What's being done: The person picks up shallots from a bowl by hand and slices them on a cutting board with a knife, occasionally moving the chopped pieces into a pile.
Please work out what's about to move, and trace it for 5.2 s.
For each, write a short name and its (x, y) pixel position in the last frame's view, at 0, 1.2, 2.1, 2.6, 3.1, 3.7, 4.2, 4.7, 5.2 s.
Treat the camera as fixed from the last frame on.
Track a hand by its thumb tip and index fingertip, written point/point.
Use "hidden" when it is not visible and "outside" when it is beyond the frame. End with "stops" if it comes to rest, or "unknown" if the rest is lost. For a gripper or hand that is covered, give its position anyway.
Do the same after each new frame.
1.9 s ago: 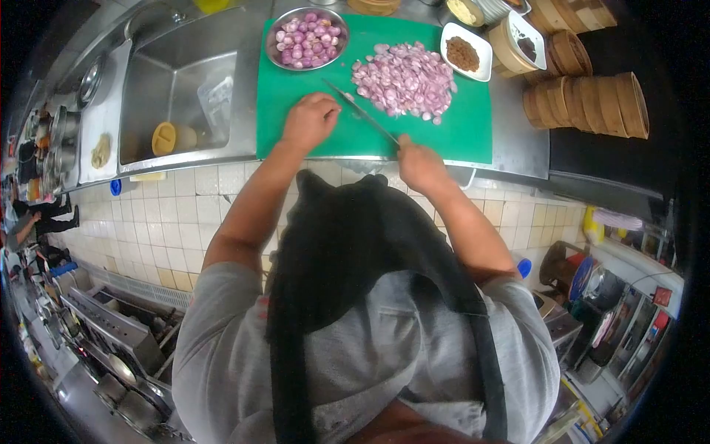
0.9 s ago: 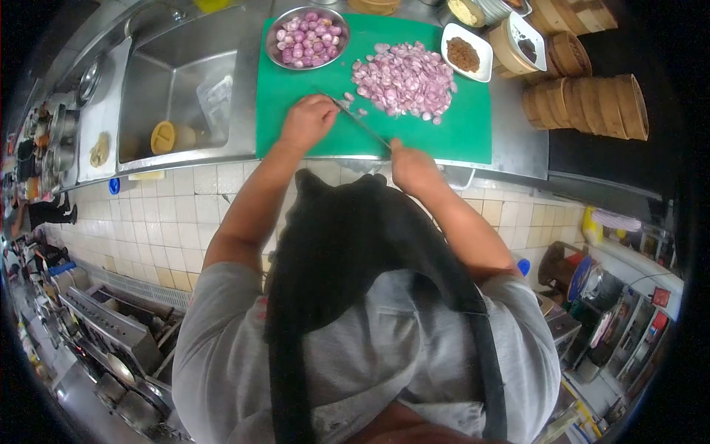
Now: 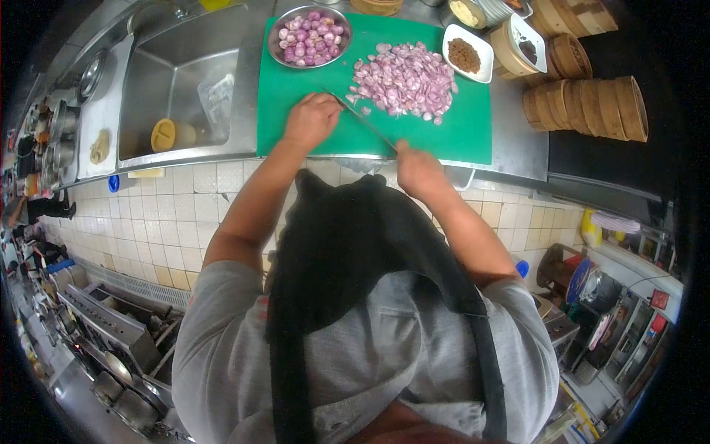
kitchen knife: (368, 124) (370, 127) (388, 118) (386, 116) (385, 115) (390, 117) (384, 120) (366, 125) (362, 121)
peeled shallot: hidden (291, 38) (329, 94) (329, 107) stops
left hand: (336, 109)/(338, 108) (293, 43)/(290, 29) (326, 102)/(328, 88) (331, 115)/(328, 105) (329, 113)/(326, 104) (324, 111)/(323, 103) stops
right hand: (407, 160)/(404, 154) (404, 161)/(408, 155) (411, 154)/(416, 145) (413, 154)/(415, 140) (411, 153)/(415, 142) (411, 153)/(415, 142) (410, 153)/(411, 142) (407, 158)/(407, 146) (403, 148)/(402, 144)

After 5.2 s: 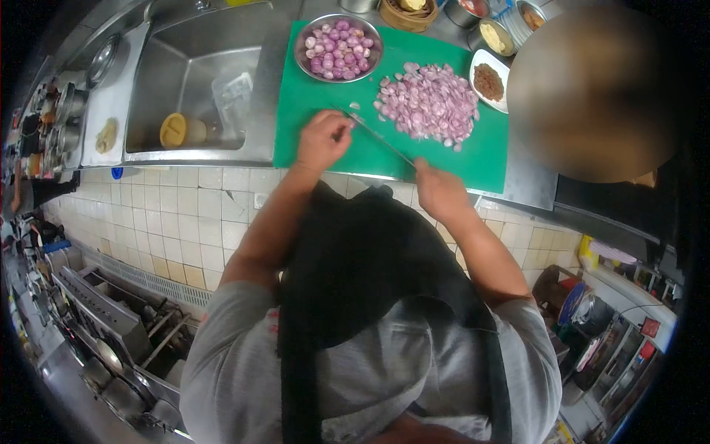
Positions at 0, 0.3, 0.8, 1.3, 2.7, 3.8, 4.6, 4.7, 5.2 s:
kitchen knife: (385, 143) (383, 144) (382, 144) (382, 143) (397, 133) (389, 142) stops
left hand: (345, 129)/(347, 124) (346, 128)/(347, 124) (347, 130)/(348, 125) (346, 130)/(346, 127) (359, 130)/(358, 126) stops
right hand: (424, 176)/(423, 171) (424, 176)/(420, 170) (414, 173)/(413, 168) (409, 175)/(410, 167) (422, 170)/(423, 161) (426, 179)/(424, 173) (429, 184)/(430, 179) stops

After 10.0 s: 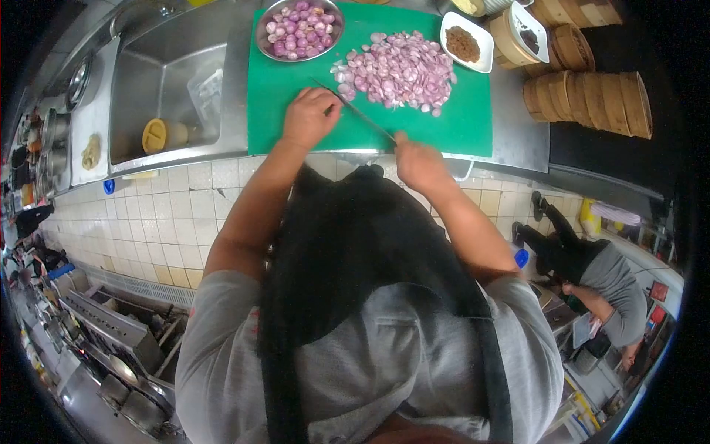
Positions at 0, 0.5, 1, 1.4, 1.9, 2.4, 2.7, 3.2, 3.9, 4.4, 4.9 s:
kitchen knife: (362, 114) (373, 117) (371, 118) (373, 119) (372, 121) (382, 110) (380, 110) (379, 112) (370, 124) stops
peeled shallot: hidden hidden hidden hidden hidden hidden (309, 36) (338, 106) stops
left hand: (336, 104)/(335, 105) (337, 103)/(335, 103) (336, 102)/(335, 103) (338, 102)/(337, 102) (323, 98)/(323, 96) (301, 46)/(302, 35) (307, 43)/(303, 36) (337, 113)/(335, 107) (334, 110)/(333, 106) stops
right hand: (403, 151)/(401, 143) (414, 155)/(411, 149) (412, 156)/(409, 149) (416, 157)/(413, 148) (408, 159)/(410, 150) (415, 148)/(418, 142) (412, 152)/(416, 146) (408, 155)/(413, 149) (411, 159)/(406, 149) stops

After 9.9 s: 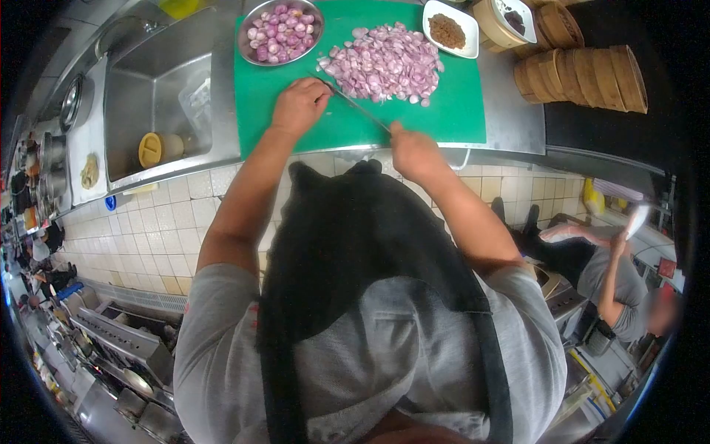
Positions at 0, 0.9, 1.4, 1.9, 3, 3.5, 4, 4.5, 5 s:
kitchen knife: (358, 107) (364, 100) (368, 93) (379, 75) (457, 97) (457, 119) (407, 120) (372, 119) (363, 119)
left hand: (326, 95)/(326, 93) (323, 95)/(324, 93) (281, 89)/(281, 82) (287, 104)/(288, 95) (380, 92)/(376, 58) (295, 27)/(292, 17) (312, 104)/(309, 97) (310, 99)/(309, 94) (319, 105)/(319, 102)
right hand: (397, 139)/(399, 135) (395, 136)/(400, 130) (401, 126)/(405, 119) (411, 107)/(415, 100) (502, 153)/(509, 133) (480, 166)/(487, 156) (441, 165)/(444, 157) (409, 158)/(411, 149) (408, 153)/(406, 145)

